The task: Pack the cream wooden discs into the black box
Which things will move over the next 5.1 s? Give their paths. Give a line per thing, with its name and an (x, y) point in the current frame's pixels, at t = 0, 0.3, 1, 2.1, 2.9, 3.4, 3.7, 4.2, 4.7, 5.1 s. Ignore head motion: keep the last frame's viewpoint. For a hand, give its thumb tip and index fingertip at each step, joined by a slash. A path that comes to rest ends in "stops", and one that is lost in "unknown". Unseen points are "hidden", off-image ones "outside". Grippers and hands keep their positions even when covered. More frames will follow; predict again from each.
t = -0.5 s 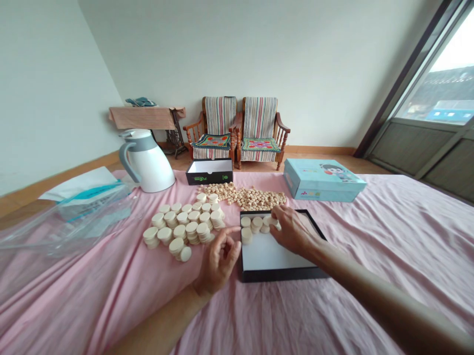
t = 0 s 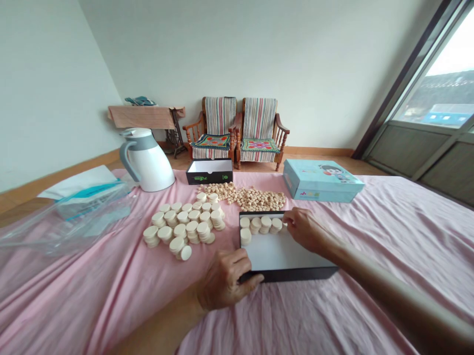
stack of cream wooden discs: (204, 231) (204, 231) (204, 231) (204, 231) (204, 231) (203, 231) (203, 231) (202, 229) (257, 225) (259, 240)
left hand: (261, 277)/(248, 280) (261, 282)/(244, 286) (261, 283)/(244, 285) (262, 283)/(247, 285) (170, 217)/(179, 220) (171, 219)/(179, 223) (172, 219)/(178, 224) (172, 219)/(179, 224) (177, 219)/(182, 225) (180, 221)/(185, 227)
right hand: (291, 224)/(288, 230) (298, 232)/(296, 236) (292, 231)/(289, 234) (275, 239)/(263, 238) (221, 233)/(215, 226) (204, 244)/(207, 236) (203, 244)/(206, 235) (202, 243)/(206, 235) (263, 235)/(262, 234) (265, 252)/(264, 245)

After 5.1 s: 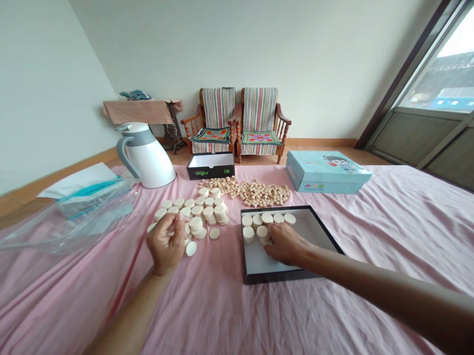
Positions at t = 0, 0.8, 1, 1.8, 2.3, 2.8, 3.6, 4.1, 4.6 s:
right hand: (270, 245)/(269, 239) (268, 247)/(266, 252) (271, 245)/(270, 252) (275, 220)/(269, 217) (268, 224)/(266, 221) (275, 222)/(271, 224) (222, 222)/(224, 211) unknown

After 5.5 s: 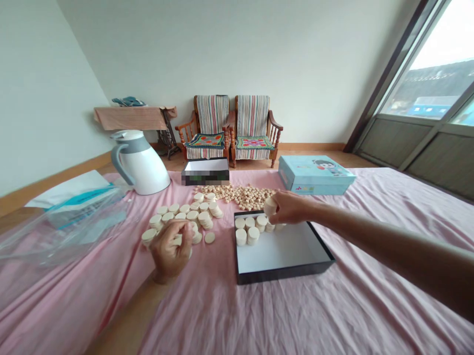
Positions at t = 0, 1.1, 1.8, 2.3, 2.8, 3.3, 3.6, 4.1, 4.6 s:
stack of cream wooden discs: (270, 207) (285, 238) (298, 231) (300, 230) (299, 226) (299, 225) stops
left hand: (191, 227)/(195, 230) (282, 250)/(285, 249) (295, 246)/(298, 247) (285, 252)/(300, 252) unknown
right hand: (274, 222)/(274, 221) (303, 233)/(297, 235) (316, 231)/(303, 233) (325, 254)/(322, 262) (314, 248)/(309, 252) (302, 223)/(301, 225) (297, 222)/(298, 223) (301, 228)/(301, 228) (304, 228)/(303, 230)

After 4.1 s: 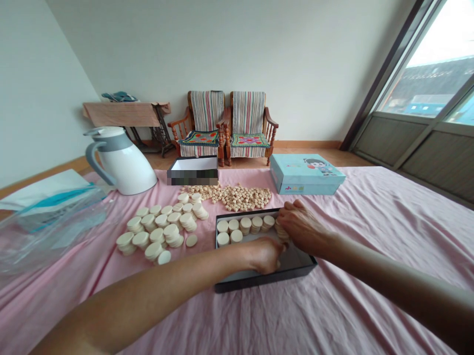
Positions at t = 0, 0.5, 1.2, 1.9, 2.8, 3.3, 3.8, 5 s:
stack of cream wooden discs: (281, 230) (280, 227) (277, 221) stops
stack of cream wooden discs: (199, 210) (199, 210) (199, 210) (199, 210) (199, 210) (198, 209) (197, 208) (252, 241)
right hand: (285, 231)/(285, 231) (288, 231)/(287, 233) (287, 223)/(289, 231) (287, 220)/(284, 230) (203, 219)/(204, 213) unknown

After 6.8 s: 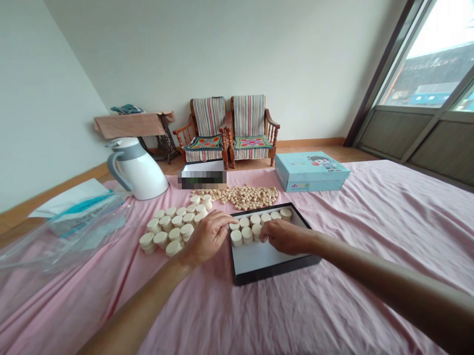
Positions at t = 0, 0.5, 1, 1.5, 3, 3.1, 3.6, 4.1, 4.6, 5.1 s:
stack of cream wooden discs: (173, 248) (173, 248) (173, 248) (174, 253) hidden (171, 257) (217, 238) (259, 230) (266, 228) (276, 242)
left hand: (226, 225)/(240, 223) (172, 236)/(181, 227) (161, 257)/(164, 252) (174, 263)/(172, 251) unknown
right hand: (274, 239)/(263, 245) (275, 236)/(265, 243) (251, 251)/(238, 256) (187, 267)/(183, 256) (196, 266)/(193, 259) (194, 268)/(190, 263) (216, 236)/(225, 246) (263, 227)/(261, 237) (268, 226)/(267, 236) (282, 243)/(281, 243)

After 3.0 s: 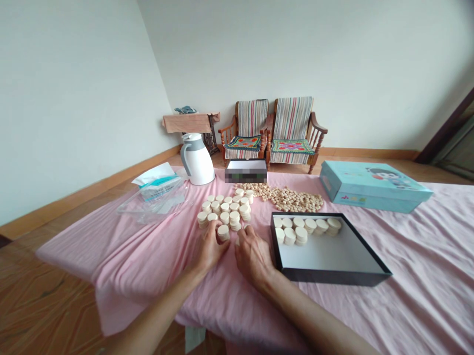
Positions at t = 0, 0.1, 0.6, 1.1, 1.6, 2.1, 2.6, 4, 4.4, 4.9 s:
stack of cream wooden discs: hidden (221, 233) (267, 226) (309, 228) (315, 229) (321, 247) (323, 243) (312, 233) stops
right hand: (242, 246)/(239, 239) (242, 246)/(238, 242) (269, 223)/(273, 235) (315, 226)/(312, 235) (319, 227)/(316, 237) (328, 249)/(326, 249) (331, 253)/(328, 247) (324, 248)/(316, 255) (306, 249)/(293, 252) (316, 246)/(305, 249)

